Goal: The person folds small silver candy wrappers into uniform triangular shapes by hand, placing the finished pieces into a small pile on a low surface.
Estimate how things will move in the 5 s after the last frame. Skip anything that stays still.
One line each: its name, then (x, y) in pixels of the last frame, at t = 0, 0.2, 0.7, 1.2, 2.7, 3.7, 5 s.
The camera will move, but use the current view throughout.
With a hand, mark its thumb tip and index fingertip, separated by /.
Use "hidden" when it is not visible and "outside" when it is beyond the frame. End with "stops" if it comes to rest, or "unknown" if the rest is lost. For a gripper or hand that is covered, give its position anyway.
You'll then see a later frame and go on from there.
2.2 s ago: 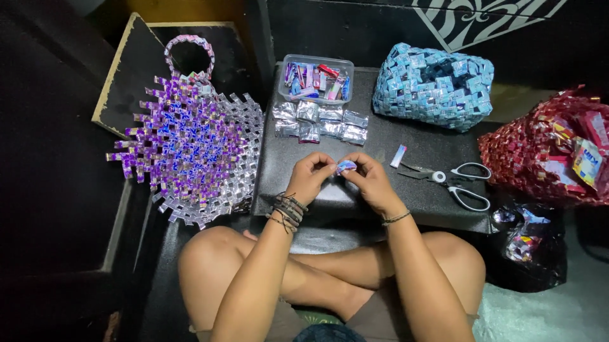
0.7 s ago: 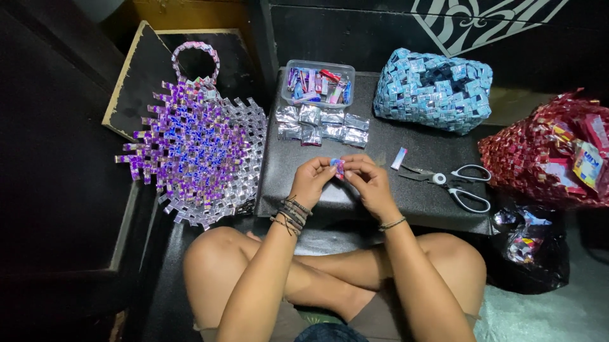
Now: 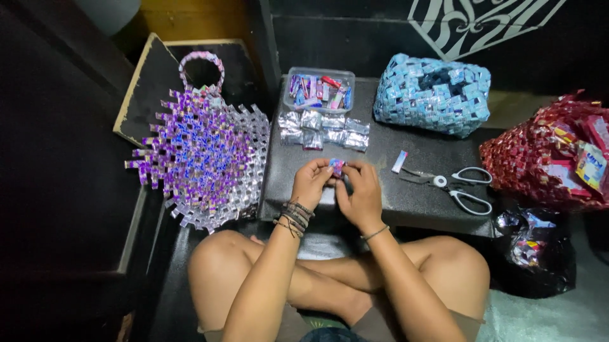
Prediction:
small foil candy wrapper, blue-pink and silver: (337, 167) (341, 168) (346, 167) (344, 172) (348, 171) (350, 167) (350, 163)
left hand: (331, 168)/(333, 163) (331, 169)/(334, 164) (335, 174)/(336, 165) (335, 173)/(336, 169) (341, 177)/(342, 173) (343, 167)/(342, 168) (341, 173)/(341, 169)
right hand: (337, 180)/(341, 173) (344, 173)/(344, 174) (344, 173)/(343, 178) (348, 169)/(347, 179) (347, 172)/(350, 170) (352, 162)/(354, 161) (350, 171)/(355, 167)

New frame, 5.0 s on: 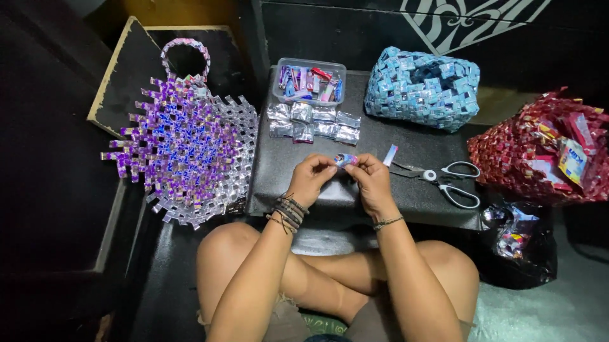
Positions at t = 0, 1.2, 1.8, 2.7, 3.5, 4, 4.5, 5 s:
small foil candy wrapper, blue-pink and silver: (345, 160) (345, 162) (344, 160) (339, 159) (338, 158) (337, 169) (338, 173) (335, 158)
left hand: (336, 169)/(335, 165) (337, 172)/(337, 169) (338, 165)/(338, 165) (333, 162)/(334, 163) (336, 166)/(333, 168) (337, 168)/(332, 173) (333, 172)/(329, 163) (324, 166)/(325, 169)
right hand: (345, 168)/(350, 163) (350, 159)/(350, 158) (350, 164)/(354, 161) (340, 165)/(341, 166) (341, 165)/(339, 168) (342, 162)/(340, 163) (348, 166)/(343, 167) (329, 172)/(341, 152)

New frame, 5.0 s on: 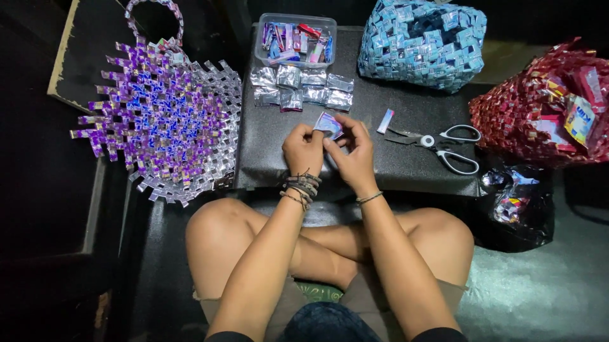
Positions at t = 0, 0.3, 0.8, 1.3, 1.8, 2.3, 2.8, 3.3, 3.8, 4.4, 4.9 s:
small foil candy wrapper, blue-pink and silver: (328, 124) (332, 132) (329, 127) (325, 131) (333, 134) (321, 142) (323, 137) (323, 143) (324, 141) (325, 136) (327, 131)
right hand: (321, 141)/(335, 118) (333, 138)/(335, 120) (333, 135)/(333, 129) (329, 136)/(327, 136) (329, 141)/(335, 145) (323, 141)/(324, 137) (331, 133)/(333, 133) (333, 140)/(332, 144) (332, 134)/(329, 143) (336, 134)/(332, 137) (335, 131)/(331, 134)

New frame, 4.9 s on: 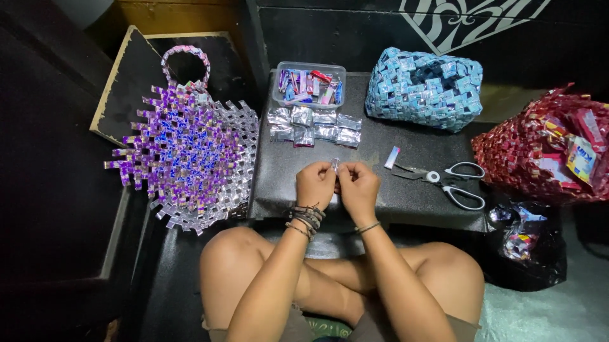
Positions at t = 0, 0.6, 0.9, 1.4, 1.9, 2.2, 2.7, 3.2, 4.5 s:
small foil candy wrapper, blue-pink and silver: (336, 167) (332, 181) (328, 187) (337, 163) (333, 159) (335, 158) (344, 166) (333, 165) (341, 170)
left hand: (332, 171)/(332, 169) (323, 171)/(329, 174) (326, 172)/(327, 183) (328, 167)/(327, 168) (333, 170)/(330, 171) (333, 168)/(330, 171) (334, 172)/(335, 173) (330, 165)/(331, 171) (337, 169)/(336, 178)
right hand: (344, 167)/(340, 170) (339, 172)/(338, 180) (331, 187)/(335, 191) (335, 173)/(341, 173) (334, 170)/(339, 171) (341, 165)/(340, 169) (349, 164)/(344, 170) (335, 174)/(341, 166) (351, 159)/(348, 172)

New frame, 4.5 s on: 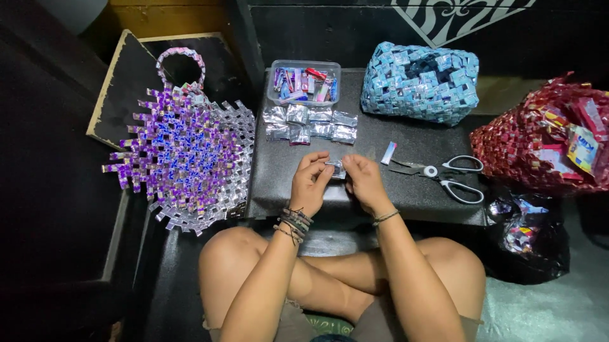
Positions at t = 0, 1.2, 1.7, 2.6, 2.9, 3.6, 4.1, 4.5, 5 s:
small foil candy wrapper, blue-pink and silver: (336, 169) (332, 159) (328, 162) (327, 167) (333, 161) (327, 165) (331, 169) (332, 172) (307, 159)
left hand: (332, 167)/(331, 177) (329, 166)/(330, 172) (322, 163)/(323, 172) (317, 159)/(319, 169) (333, 172)/(327, 176) (322, 162)/(322, 172) (324, 166)/(325, 162) (326, 166)/(324, 165) (300, 153)/(300, 152)
right hand: (346, 157)/(344, 171) (336, 167)/(339, 162) (343, 160)/(338, 165) (338, 163)/(335, 178) (342, 162)/(339, 171) (332, 170)/(332, 175) (332, 172)/(339, 158) (330, 171)/(336, 168) (377, 161)/(377, 151)

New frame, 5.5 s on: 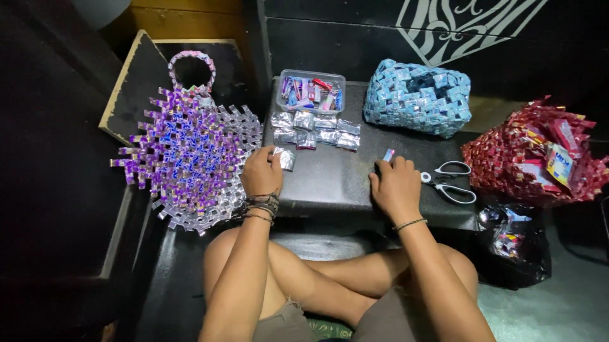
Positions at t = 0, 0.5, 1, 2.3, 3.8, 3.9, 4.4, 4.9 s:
small blue-pink candy wrapper: (388, 156) (359, 161) (323, 166) (324, 175) (322, 172) (318, 173) (327, 172) (328, 179)
left hand: (278, 155)/(272, 150) (299, 162)/(298, 162) (316, 171)/(314, 167) (318, 179)/(323, 172) (320, 176)/(322, 174) (316, 175)/(317, 174) (325, 180)/(321, 176) (329, 185)/(329, 182)
right hand: (371, 175)/(379, 164) (353, 179)/(364, 175) (324, 174)/(327, 167) (331, 177)/(326, 174) (326, 184)/(335, 175) (321, 191)/(328, 179) (333, 177)/(338, 178) (336, 175)/(340, 183)

